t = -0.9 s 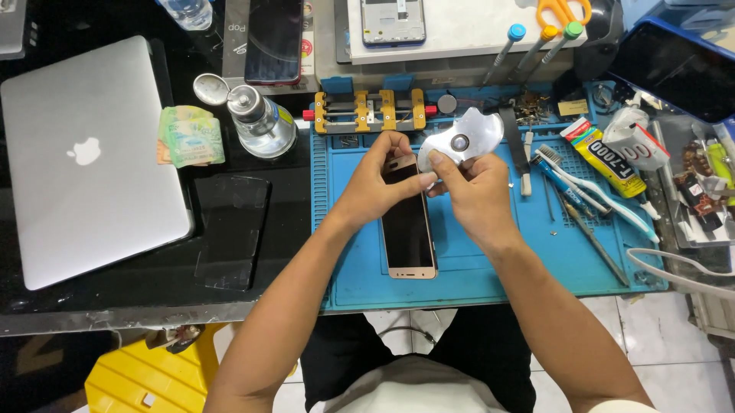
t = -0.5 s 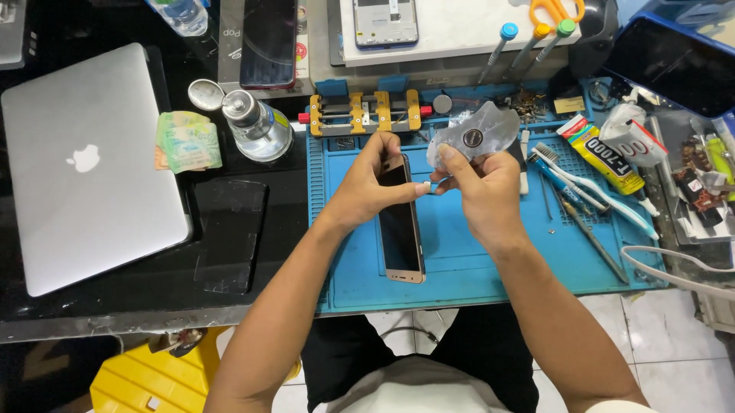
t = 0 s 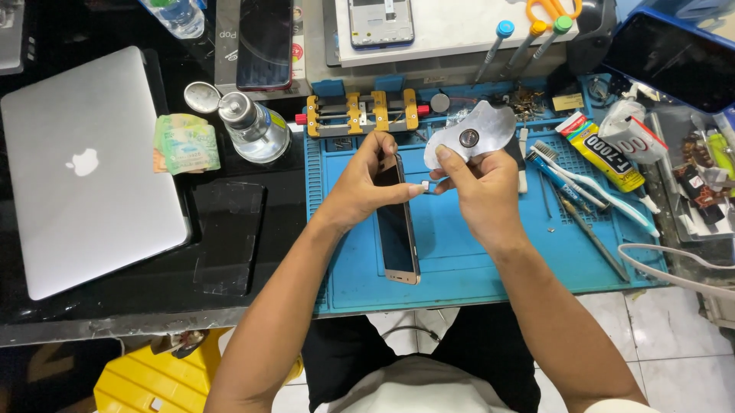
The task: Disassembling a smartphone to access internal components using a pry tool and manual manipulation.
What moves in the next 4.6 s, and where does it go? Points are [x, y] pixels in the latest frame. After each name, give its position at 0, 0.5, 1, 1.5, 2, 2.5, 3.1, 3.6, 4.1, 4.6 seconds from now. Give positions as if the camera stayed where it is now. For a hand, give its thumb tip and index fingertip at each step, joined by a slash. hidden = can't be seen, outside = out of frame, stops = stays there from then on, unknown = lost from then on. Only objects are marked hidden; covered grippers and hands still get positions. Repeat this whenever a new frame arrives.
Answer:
gold smartphone: [395, 219] [395, 220] [385, 209] [389, 213] [394, 212] [398, 215] [401, 221] [403, 222] [409, 218] [448, 213]
curved silver metal pry tool: [469, 138] [591, 116] [558, 121] stops
flat black pry strip: [514, 149] [514, 149] [514, 149] [514, 149] [529, 111] [472, 159] [442, 131] [402, 122] [426, 146] [518, 204]
left hand: [421, 192]/[392, 154] [419, 190]/[390, 158] [401, 178]/[364, 152] [408, 180]/[373, 151] [414, 185]/[379, 152] [420, 189]/[387, 156] [430, 204]/[395, 163] [430, 202]/[395, 160] [442, 201]/[404, 170] [467, 207]/[451, 195]
right hand: [440, 147]/[441, 156] [566, 138]/[599, 122] [569, 136]/[611, 110] [509, 144]/[525, 124] [534, 115]/[530, 118] [460, 189]/[461, 169] [434, 166]/[435, 154] [422, 154]/[421, 147] [437, 162]/[439, 161] [476, 197]/[481, 194]

